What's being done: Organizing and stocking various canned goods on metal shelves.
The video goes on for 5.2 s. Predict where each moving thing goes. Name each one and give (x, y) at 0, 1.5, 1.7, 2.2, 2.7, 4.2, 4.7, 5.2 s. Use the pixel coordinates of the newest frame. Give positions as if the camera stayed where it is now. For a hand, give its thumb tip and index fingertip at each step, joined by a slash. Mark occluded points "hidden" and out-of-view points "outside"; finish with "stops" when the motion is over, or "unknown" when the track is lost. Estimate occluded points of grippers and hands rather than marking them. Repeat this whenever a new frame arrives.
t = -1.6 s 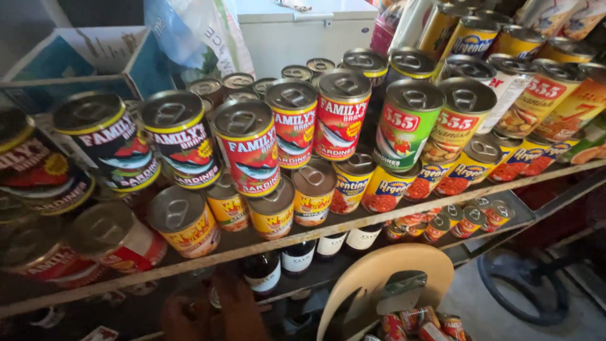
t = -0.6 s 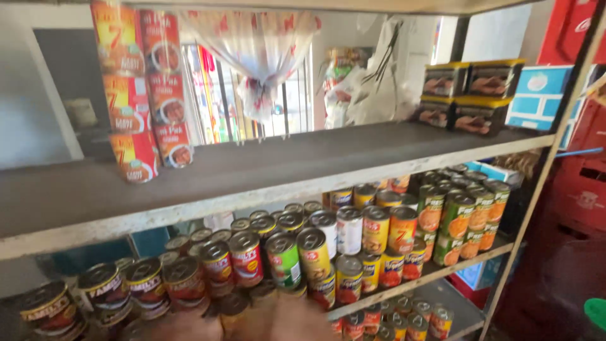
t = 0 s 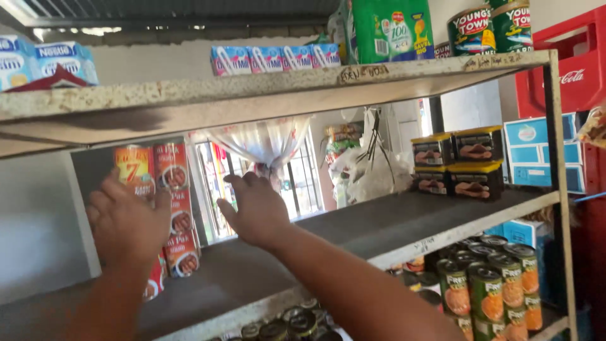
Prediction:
Lucky 7 carne norte can: (135, 170) (237, 185) (251, 188) hidden hidden (313, 173) outside outside
Lucky 7 carne norte can: hidden hidden (215, 228) (228, 231) (226, 238) (279, 251) outside outside
Lucky 7 carne norte can: (153, 279) (153, 279) (153, 279) (153, 279) (131, 278) hidden outside outside
left hand: (166, 194)/(112, 174) (244, 212)/(212, 176) (219, 196)/(191, 178) (194, 192)/(200, 192) (140, 238)/(119, 240) unknown
right hand: (220, 203)/(228, 180) (234, 181)/(233, 178) (255, 177)/(250, 179) (226, 233)/(205, 224) (219, 249)/(217, 237) (280, 276)/(287, 210) outside outside

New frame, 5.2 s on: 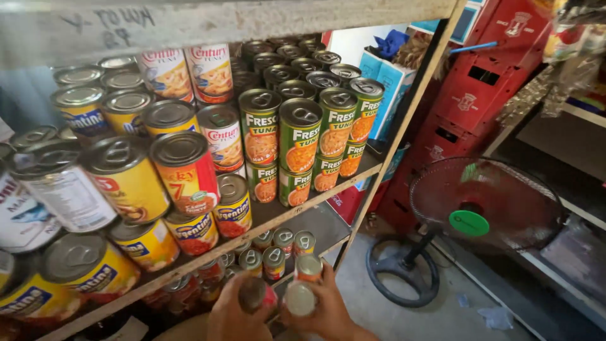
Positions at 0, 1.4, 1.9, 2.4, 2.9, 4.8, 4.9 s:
Lucky 7 carne norte can: (299, 300) (286, 260) hidden hidden hidden hidden hidden
Lucky 7 carne norte can: (256, 296) (272, 247) hidden hidden hidden hidden hidden
left hand: (271, 309)/(250, 273) (284, 254)/(265, 240) (282, 256)/(257, 238) unknown
right hand: (292, 311)/(298, 274) (277, 270)/(273, 235) (279, 272)/(286, 223) unknown

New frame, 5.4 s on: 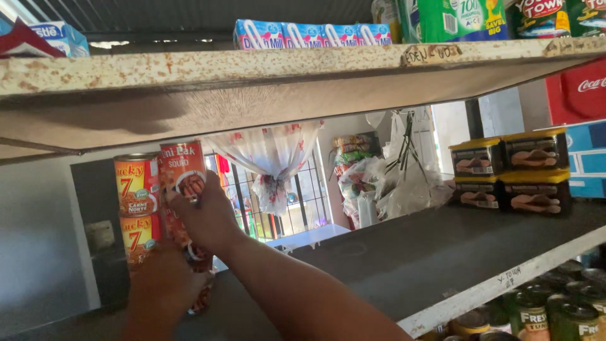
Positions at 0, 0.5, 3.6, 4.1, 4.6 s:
stack of red Uni Pak squid cans: (187, 220) (238, 210) outside outside outside
left hand: (210, 276)/(168, 247) (245, 292)/(224, 247) unknown
right hand: (170, 196)/(191, 178) (224, 189)/(239, 176) outside outside outside

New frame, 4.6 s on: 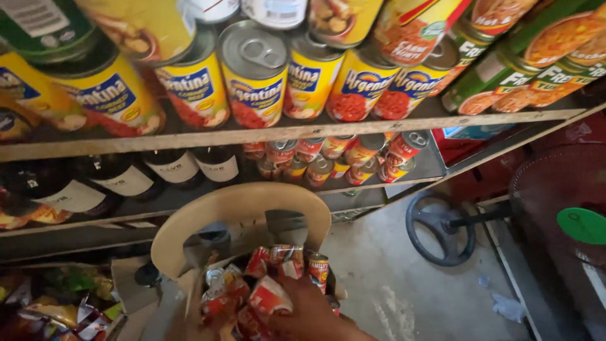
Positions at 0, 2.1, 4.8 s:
right hand: (268, 316)/(269, 282) (271, 331)/(266, 292) unknown

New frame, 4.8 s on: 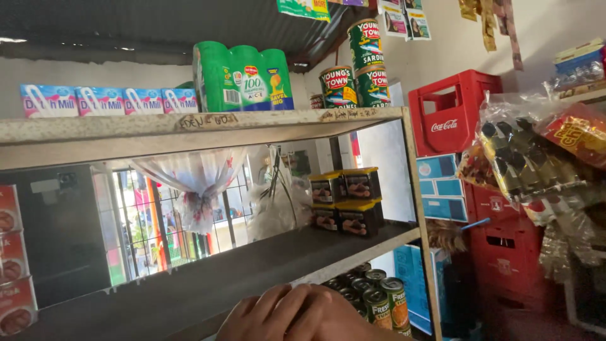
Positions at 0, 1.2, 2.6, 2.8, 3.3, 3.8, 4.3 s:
left hand: (313, 329)/(321, 293) outside outside outside outside outside (1, 320)/outside
right hand: (291, 339)/(283, 324) outside outside outside outside outside outside

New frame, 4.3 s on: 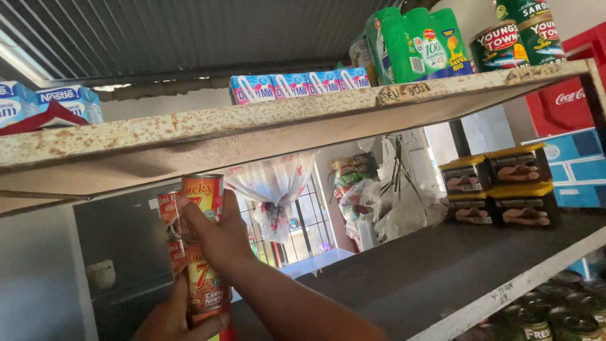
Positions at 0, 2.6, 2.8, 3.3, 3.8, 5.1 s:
stack of Lucky 7 carne norte cans: (206, 265) outside outside outside outside outside
left hand: (226, 315)/(198, 262) outside outside outside outside outside
right hand: (185, 201)/(202, 197) outside outside outside outside outside

